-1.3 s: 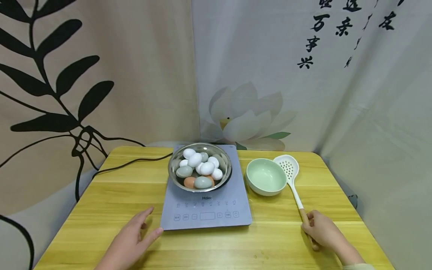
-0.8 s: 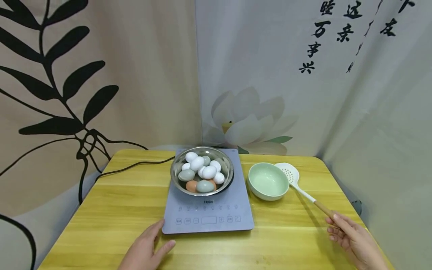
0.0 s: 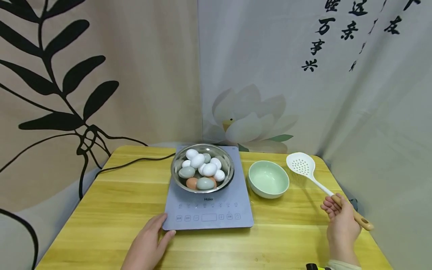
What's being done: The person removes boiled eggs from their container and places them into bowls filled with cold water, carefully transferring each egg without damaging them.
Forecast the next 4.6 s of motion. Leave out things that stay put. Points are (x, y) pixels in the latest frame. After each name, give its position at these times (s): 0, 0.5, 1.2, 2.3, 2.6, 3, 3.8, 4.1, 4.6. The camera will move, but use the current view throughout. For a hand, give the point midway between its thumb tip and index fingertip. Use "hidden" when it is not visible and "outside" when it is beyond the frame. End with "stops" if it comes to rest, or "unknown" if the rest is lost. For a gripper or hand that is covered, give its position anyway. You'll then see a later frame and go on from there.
white slotted spoon with wooden handle: (323, 187) (278, 167) (249, 163) (241, 167) (231, 162) (226, 157) (208, 163) (211, 164) (214, 170)
white egg: (210, 170) (210, 170) (210, 170) (200, 172) (197, 172) (183, 171) (181, 171) stops
left hand: (166, 221) (166, 221) (181, 240) stops
right hand: (333, 192) (293, 172) (259, 169) (254, 177) (244, 169) (235, 157) (213, 170) (214, 165) (219, 169)

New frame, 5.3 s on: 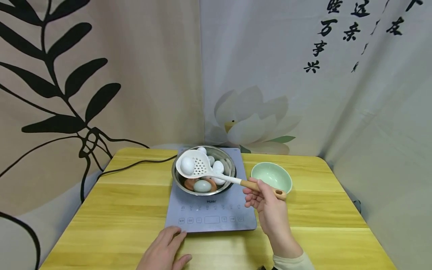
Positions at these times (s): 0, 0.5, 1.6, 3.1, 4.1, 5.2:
white slotted spoon with wooden handle: (226, 178) (273, 179) (297, 199) (302, 194) (267, 166) (220, 173)
white egg: (188, 165) (235, 158) (262, 180) (261, 186) stops
white egg: (200, 163) (200, 163) (200, 163) (200, 163) (200, 163) (196, 174)
right hand: (248, 179) (297, 186) (315, 206) (312, 208) (283, 191) (230, 190)

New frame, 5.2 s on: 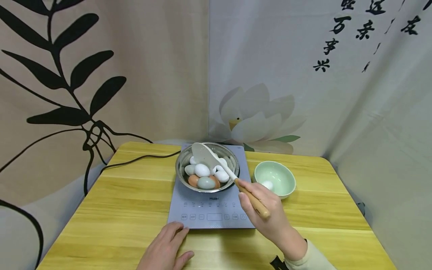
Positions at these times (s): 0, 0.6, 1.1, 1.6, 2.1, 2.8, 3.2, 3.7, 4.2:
white slotted spoon with wooden handle: (226, 170) (237, 170) (233, 171) (214, 176) (208, 176) (224, 178) (227, 179) (239, 175) (294, 185)
white egg: (202, 170) (199, 171) (192, 174) (190, 176) (187, 172) (198, 165) (194, 167) (206, 160) (260, 162)
right hand: (236, 188) (254, 180) (249, 178) (218, 196) (211, 193) (239, 182) (246, 181) (262, 178) (318, 192)

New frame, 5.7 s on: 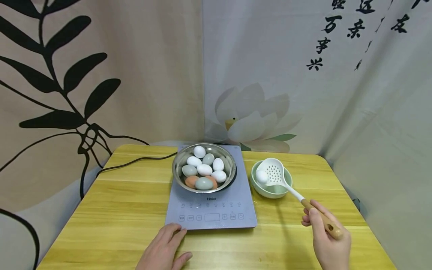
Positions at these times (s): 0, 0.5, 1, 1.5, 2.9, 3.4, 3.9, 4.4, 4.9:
white slotted spoon with wooden handle: (294, 193) (293, 190) (302, 193) (304, 192) (238, 185) (236, 183) (235, 180) (234, 182) (255, 179)
grey-green egg: (204, 184) (204, 184) (204, 184) (204, 184) (200, 182) (195, 181) (191, 180) (191, 177) (213, 162)
right hand: (307, 204) (302, 208) (311, 207) (317, 207) (257, 204) (259, 198) (257, 183) (256, 181) (279, 183)

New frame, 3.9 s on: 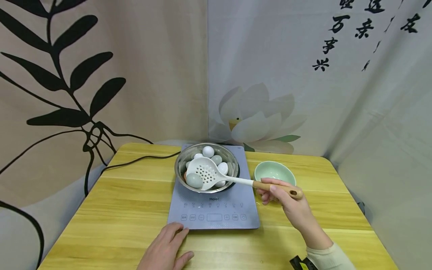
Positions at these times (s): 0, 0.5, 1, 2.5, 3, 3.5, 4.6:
white slotted spoon with wooden handle: (238, 180) (237, 182) (259, 180) (309, 200) (308, 199) (308, 198) (305, 194)
grey-green egg: (194, 180) (194, 177) (217, 162) (276, 174) (274, 174) (275, 173) (269, 171)
right hand: (261, 184) (260, 182) (284, 184) (332, 210) (329, 209) (327, 208) (316, 204)

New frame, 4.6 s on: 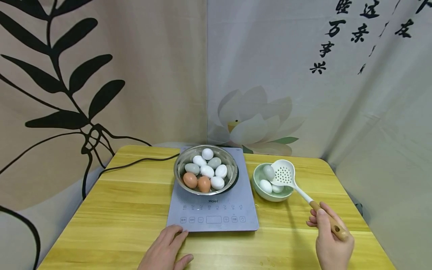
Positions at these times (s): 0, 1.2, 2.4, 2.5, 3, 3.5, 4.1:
white slotted spoon with wooden handle: (304, 195) (306, 195) (232, 179) (225, 180) (212, 185) (208, 186) (205, 187)
right hand: (315, 205) (317, 208) (247, 200) (238, 202) (217, 215) (209, 215) (205, 213)

